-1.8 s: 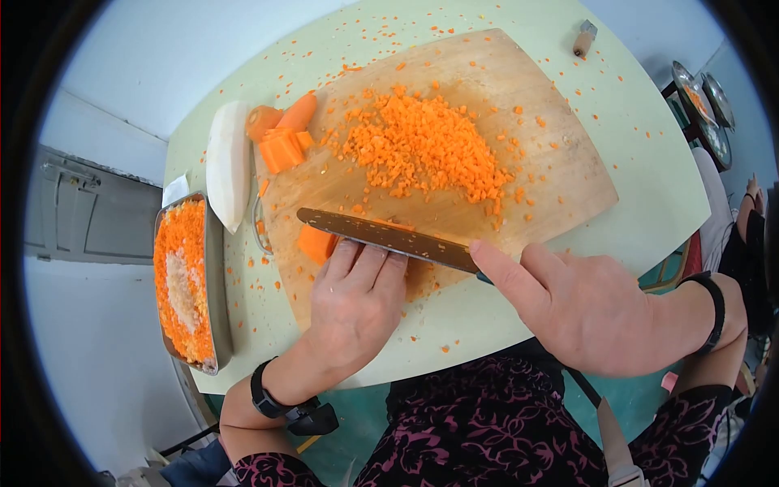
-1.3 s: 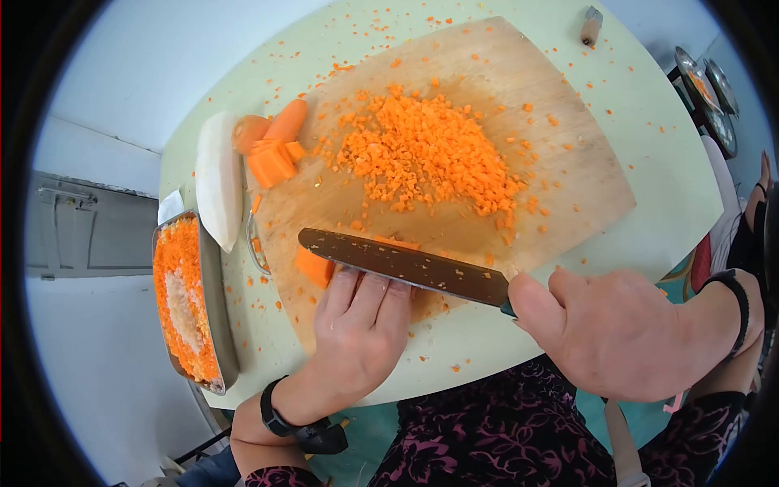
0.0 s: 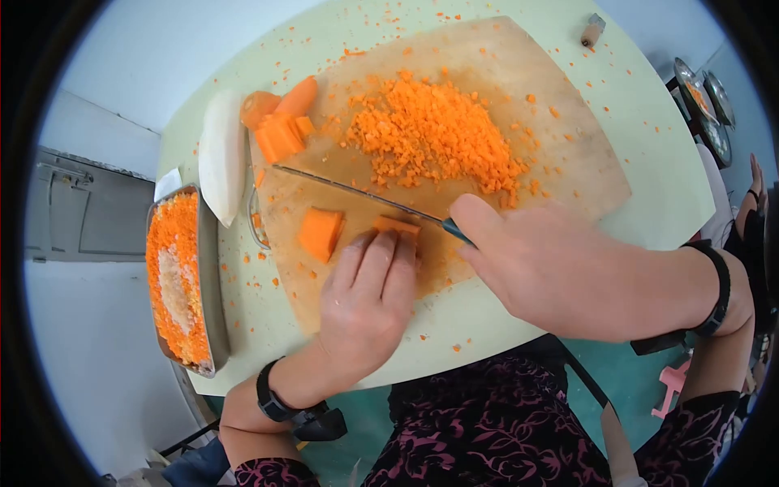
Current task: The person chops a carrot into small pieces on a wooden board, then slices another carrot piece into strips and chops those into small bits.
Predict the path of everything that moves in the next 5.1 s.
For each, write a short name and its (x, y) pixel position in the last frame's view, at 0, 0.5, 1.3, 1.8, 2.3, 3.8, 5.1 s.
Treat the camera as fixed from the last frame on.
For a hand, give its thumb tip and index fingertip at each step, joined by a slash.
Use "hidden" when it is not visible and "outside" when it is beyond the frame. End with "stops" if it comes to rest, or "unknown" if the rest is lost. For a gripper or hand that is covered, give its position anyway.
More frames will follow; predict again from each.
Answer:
black kitchen knife with teal handle: (402, 208) (424, 244) (415, 244) (401, 238) (406, 225) (383, 202) (406, 234)
stack of carrot slices: (397, 233) hidden hidden (416, 263) (396, 235) (393, 236) (403, 249)
left hand: (397, 262)/(404, 240) (394, 262)/(403, 241) (400, 266)/(401, 241) (393, 271)/(401, 243) (386, 271)/(396, 235) (387, 277)/(398, 244) (392, 282)/(401, 249)
right hand: (480, 264)/(491, 241) (515, 305)/(512, 280) (497, 298)/(498, 272) (489, 285)/(480, 264) (491, 281)/(489, 256) (452, 245)/(464, 219) (492, 288)/(499, 266)

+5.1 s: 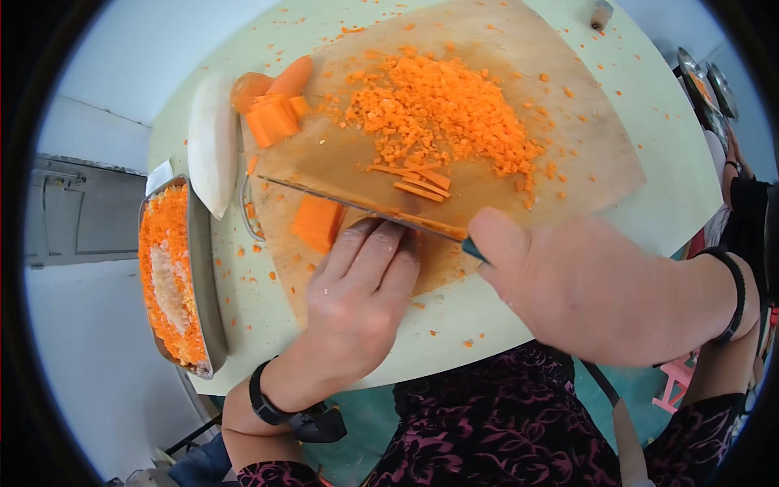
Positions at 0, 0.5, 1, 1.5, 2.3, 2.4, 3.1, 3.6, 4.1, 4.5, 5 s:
black kitchen knife with teal handle: (411, 223) (395, 213) (423, 229) (408, 229) (421, 229) (422, 230) (401, 230) (404, 230) (386, 197) (397, 236) (407, 229)
stack of carrot slices: (408, 239) (397, 226) (398, 224) (402, 227) (398, 229) (398, 226) (395, 230) stops
left hand: (396, 275)/(405, 240) (393, 273)/(400, 234) (388, 263)/(399, 234) (385, 261)/(398, 245) (383, 265)/(397, 252) (383, 264)/(398, 251) (389, 274)/(398, 242) stops
right hand: (506, 282)/(514, 259) (483, 275)/(494, 247) (513, 290)/(499, 254) (470, 282)/(462, 256) (506, 292)/(490, 254) (502, 289)/(495, 259) (479, 293)/(486, 260) (487, 294)/(496, 268) (442, 242)/(459, 220) (477, 301)/(487, 276) (491, 294)/(496, 268)

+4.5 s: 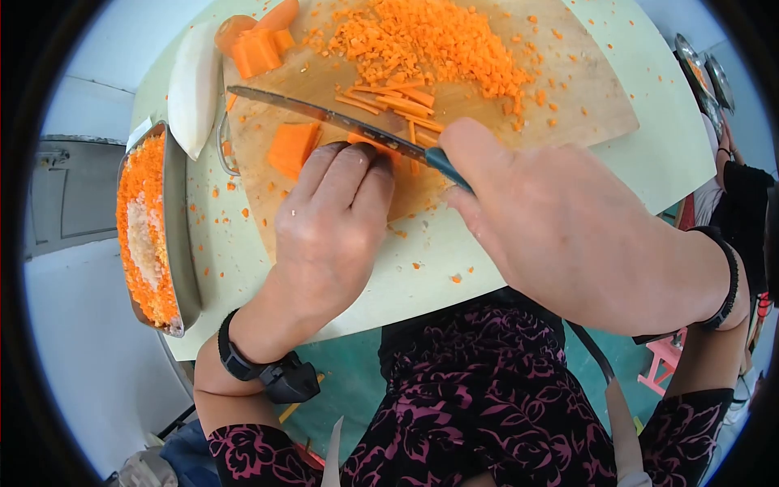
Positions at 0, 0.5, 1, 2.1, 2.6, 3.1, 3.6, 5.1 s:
black kitchen knife with teal handle: (377, 134) (389, 129) (407, 120) (397, 145) (433, 99) (417, 133) (446, 121) (347, 108)
orange carrot block: (292, 149) (292, 149) (292, 149) (292, 149) (292, 149) (283, 168) (275, 168) (275, 168)
left hand: (367, 197)/(377, 164) (366, 194)/(379, 160) (374, 179)/(377, 166) (370, 185)/(378, 161) (366, 174)/(367, 154) (289, 184)/(288, 151) (365, 176)/(373, 160) (369, 181)/(381, 148)
right hand: (470, 212)/(480, 179) (484, 204)/(489, 172) (488, 183)/(492, 154) (470, 225)/(480, 184) (519, 181)/(511, 138) (504, 211)/(500, 174) (508, 191)/(531, 179) (441, 157)/(453, 142)

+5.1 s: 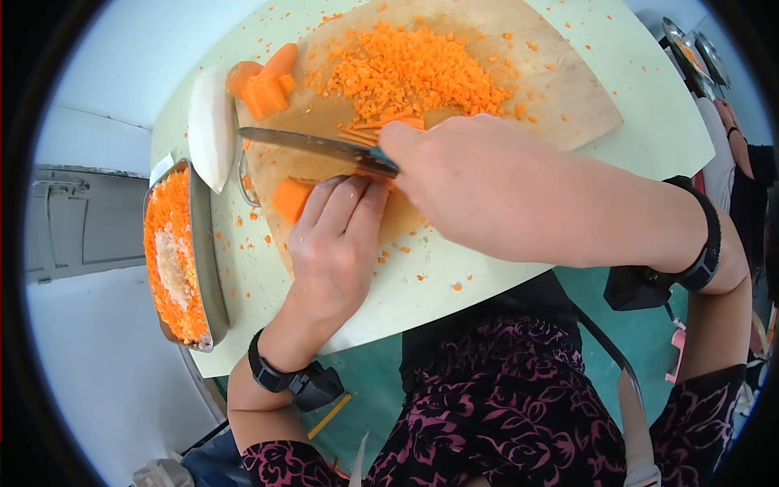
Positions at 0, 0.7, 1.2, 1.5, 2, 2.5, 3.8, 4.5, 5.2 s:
black kitchen knife with teal handle: (341, 150) (369, 173) (361, 157) (365, 171) (336, 160) (362, 175) (347, 63) (350, 70) (375, 43)
bunch of thin carrot strips: (375, 129) (375, 129) (375, 129) (375, 129) (375, 129) (375, 129) (375, 129) (375, 129) (377, 151)
left hand: (369, 207)/(376, 179) (367, 209)/(371, 179) (367, 217)/(371, 185) (366, 214)/(370, 181) (368, 212)/(372, 182) (365, 213)/(368, 183) (365, 196)/(363, 187) (230, 112)/(287, 103) (245, 120)/(307, 101)
right hand: (422, 182)/(430, 169) (455, 223)/(461, 197) (439, 196)/(446, 171) (443, 218)/(449, 189) (415, 190)/(424, 171) (442, 217)/(451, 190) (383, 85)/(401, 95) (399, 69)/(395, 88) (406, 41)/(410, 63)

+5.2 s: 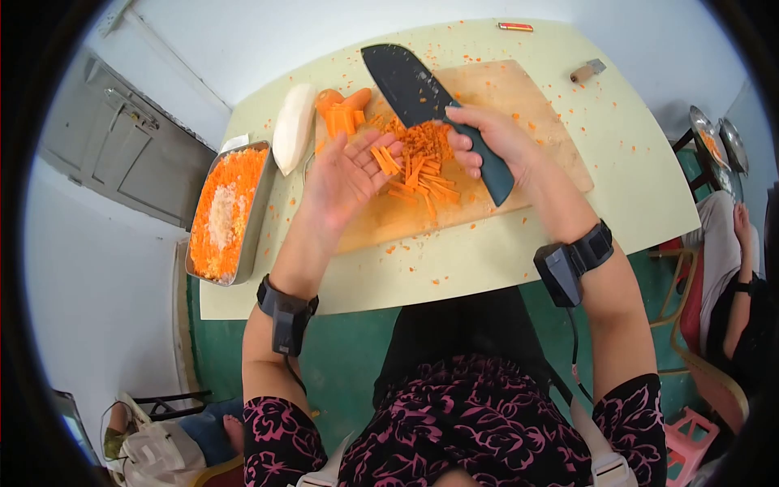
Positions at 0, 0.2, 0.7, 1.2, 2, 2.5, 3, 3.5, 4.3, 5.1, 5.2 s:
black kitchen knife with teal handle: (428, 105) (450, 89) (458, 87) (456, 91) stops
left hand: (337, 126)/(378, 130) (361, 120)/(391, 126) (404, 210)/(425, 160) (392, 195)/(406, 166) (418, 194)/(426, 155) (418, 186)/(413, 164) (403, 168)/(391, 159) (405, 183)/(395, 165) (412, 176)/(420, 169) (429, 160)/(431, 159) (415, 148)/(416, 146)
right hand: (446, 107)/(446, 122) (465, 93)/(473, 111) (469, 92)/(472, 103) (465, 96)/(465, 107) (464, 99)/(470, 109) (464, 101)/(470, 111) (462, 98)/(468, 110) stops

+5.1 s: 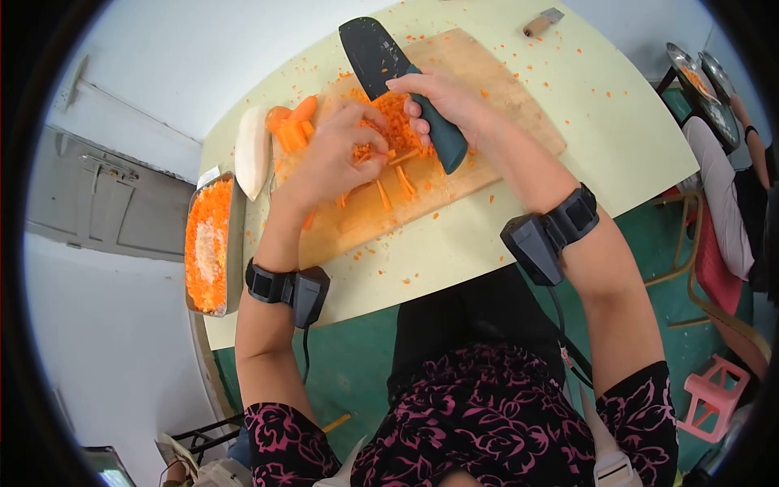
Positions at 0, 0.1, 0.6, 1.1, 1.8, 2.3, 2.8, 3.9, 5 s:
bunch of thin carrot strips: (354, 185) (354, 185) (354, 185) (347, 171) (356, 163) hidden hidden (346, 183) (372, 196)
left hand: (376, 157)/(377, 155) (358, 149)/(358, 146) (341, 169)/(342, 158) (349, 185)/(338, 169) (351, 173)/(346, 164) (387, 164)/(392, 152) (394, 159)/(391, 153) (353, 181)/(353, 168) (368, 201)/(373, 191)

